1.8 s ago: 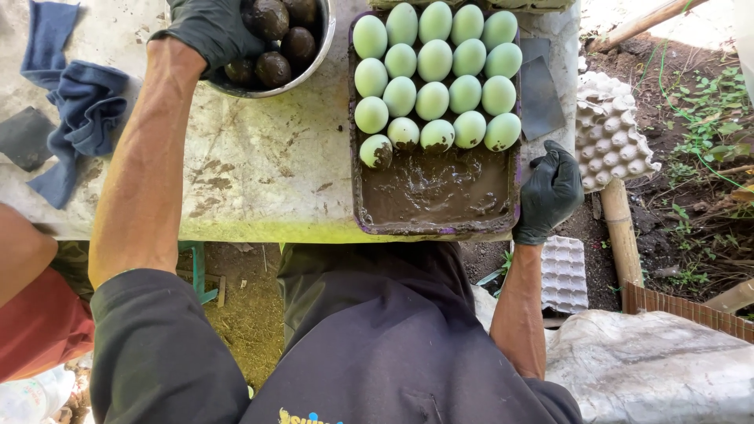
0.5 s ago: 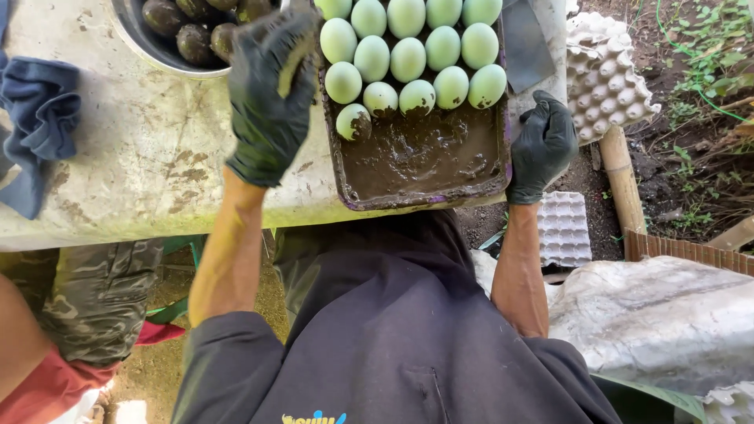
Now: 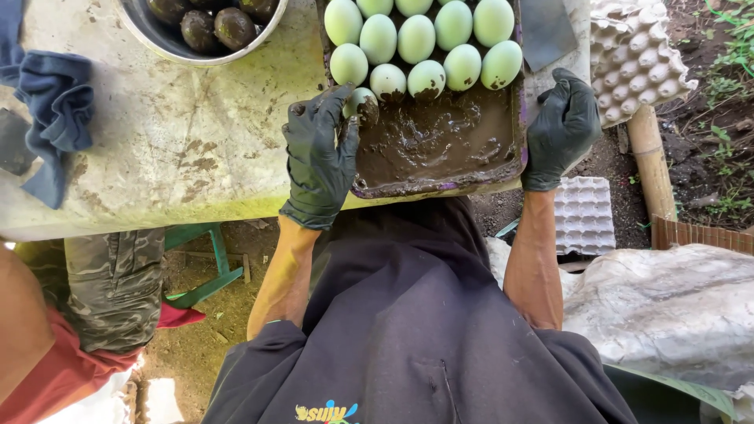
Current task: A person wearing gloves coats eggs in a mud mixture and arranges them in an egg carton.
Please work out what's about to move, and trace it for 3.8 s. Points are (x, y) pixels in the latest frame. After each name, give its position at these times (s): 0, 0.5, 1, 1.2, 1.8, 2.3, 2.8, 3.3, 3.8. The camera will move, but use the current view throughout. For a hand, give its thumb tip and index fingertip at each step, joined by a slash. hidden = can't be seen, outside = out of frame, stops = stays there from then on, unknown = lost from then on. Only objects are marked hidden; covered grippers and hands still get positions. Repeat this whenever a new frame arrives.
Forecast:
pale green duck egg: (360, 105) (378, 125) (380, 129) (391, 132) (398, 135) (397, 133) (390, 134) (405, 136) (402, 132)
left hand: (350, 119)/(346, 84) (360, 128)/(365, 98) (357, 126)/(358, 100) (373, 139)/(370, 109) (385, 145)/(382, 113) (400, 147)/(385, 99) (383, 135)/(374, 99) (409, 147)/(388, 110) (385, 111)/(385, 101)

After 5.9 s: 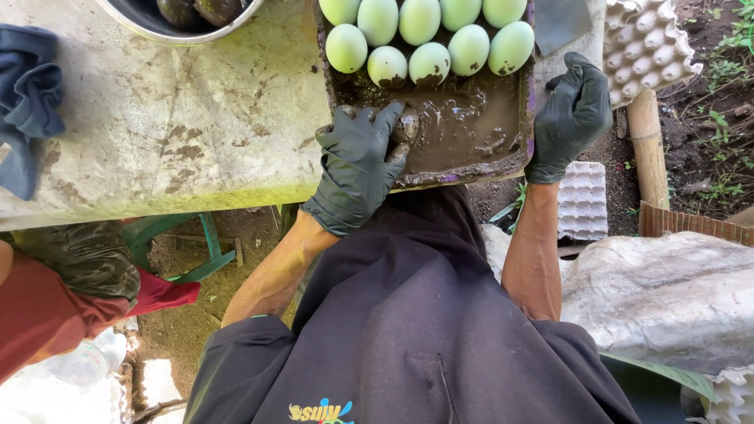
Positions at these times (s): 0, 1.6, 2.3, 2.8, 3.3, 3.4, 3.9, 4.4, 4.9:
left hand: (401, 145)/(392, 99) (402, 134)/(395, 82) (402, 141)/(397, 74) (411, 143)/(396, 74) (397, 136)/(398, 69) (402, 135)/(399, 75) (389, 121)/(406, 78) (391, 90)/(390, 109) (420, 107)/(405, 102)

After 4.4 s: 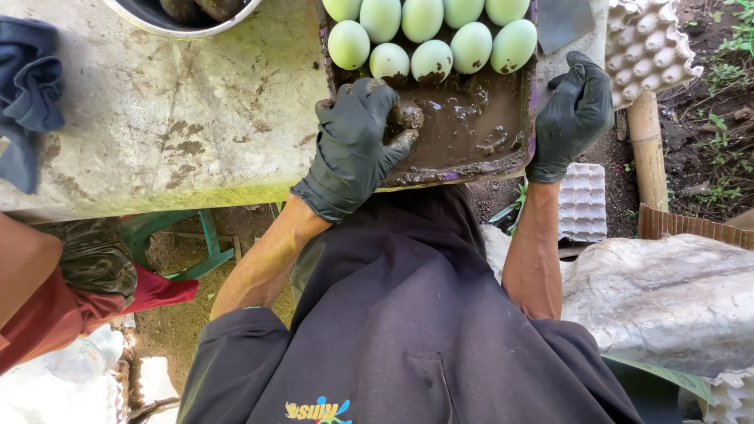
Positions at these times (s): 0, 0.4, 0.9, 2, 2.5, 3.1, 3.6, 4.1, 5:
pale green duck egg: (406, 117) (405, 121) (403, 126) (411, 117) (415, 111) (416, 117) (417, 120) (422, 121) (409, 113)
left hand: (393, 89)/(391, 107) (421, 106)/(406, 101) (401, 108)/(398, 109) (411, 98)/(399, 89) (411, 103)/(402, 122) (442, 97)/(394, 109) (422, 139)/(424, 85) (425, 138)/(419, 79) (381, 116)/(404, 82)

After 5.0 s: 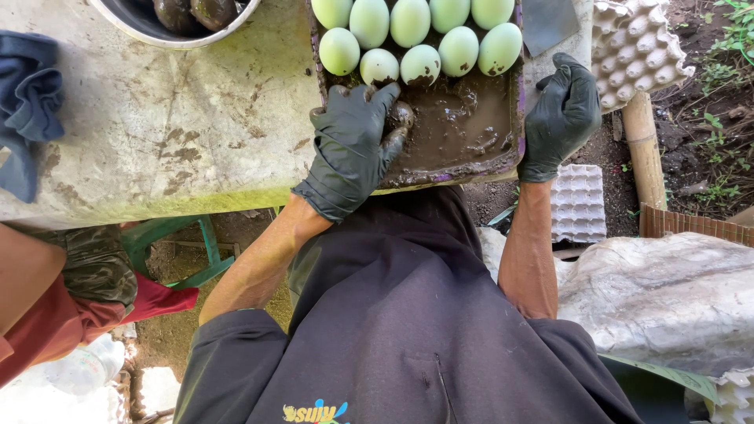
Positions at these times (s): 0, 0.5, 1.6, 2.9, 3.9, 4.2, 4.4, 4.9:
pale green duck egg: (399, 117) (409, 135) (407, 130) hidden (400, 125) (400, 127) (400, 128) (395, 118)
left hand: (372, 120)/(394, 87) (410, 145)/(410, 106) (410, 155)/(403, 93) (410, 86)/(407, 97) (408, 133)/(394, 91) (410, 122)/(391, 94) (412, 107)/(399, 94) (395, 110)/(393, 119)

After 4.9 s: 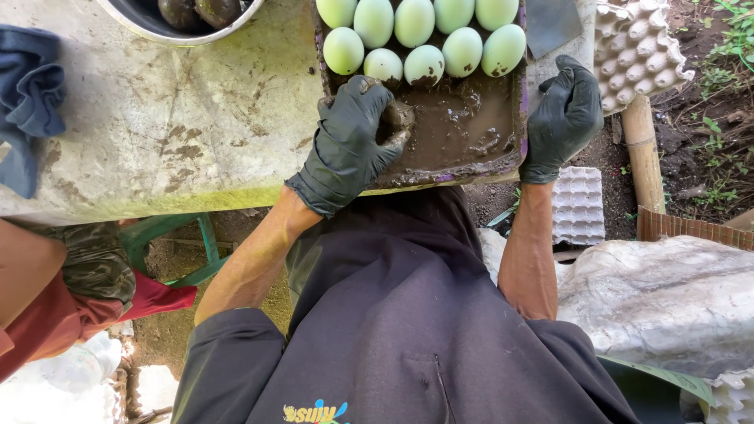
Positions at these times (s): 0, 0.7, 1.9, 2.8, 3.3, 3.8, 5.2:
pale green duck egg: (396, 119) (399, 125) (401, 118) (399, 115) (402, 114) (400, 135) (393, 108)
left hand: (396, 111)/(395, 120) (407, 123)/(409, 104) (407, 143)/(389, 88) (407, 126)/(408, 77) (400, 114)/(405, 82) (423, 148)/(429, 103) (412, 124)/(396, 73)

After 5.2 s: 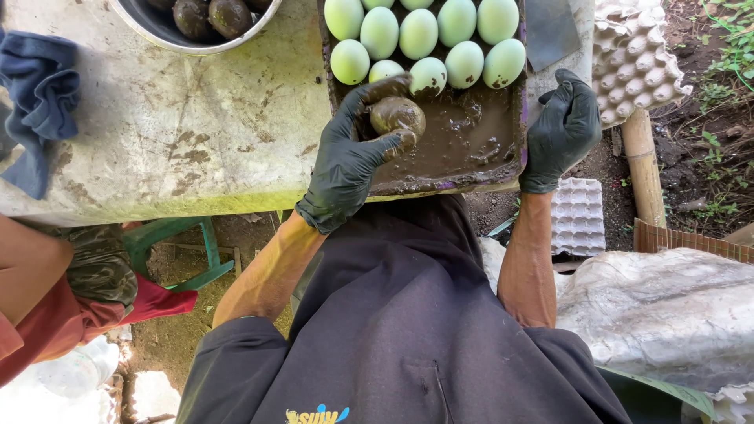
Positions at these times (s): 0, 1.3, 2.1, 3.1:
pale green duck egg: (397, 120) (398, 116) (414, 115) (404, 120)
left hand: (415, 136)/(401, 87) (408, 122)/(410, 82) (396, 117)/(407, 88) (404, 116)/(391, 83)

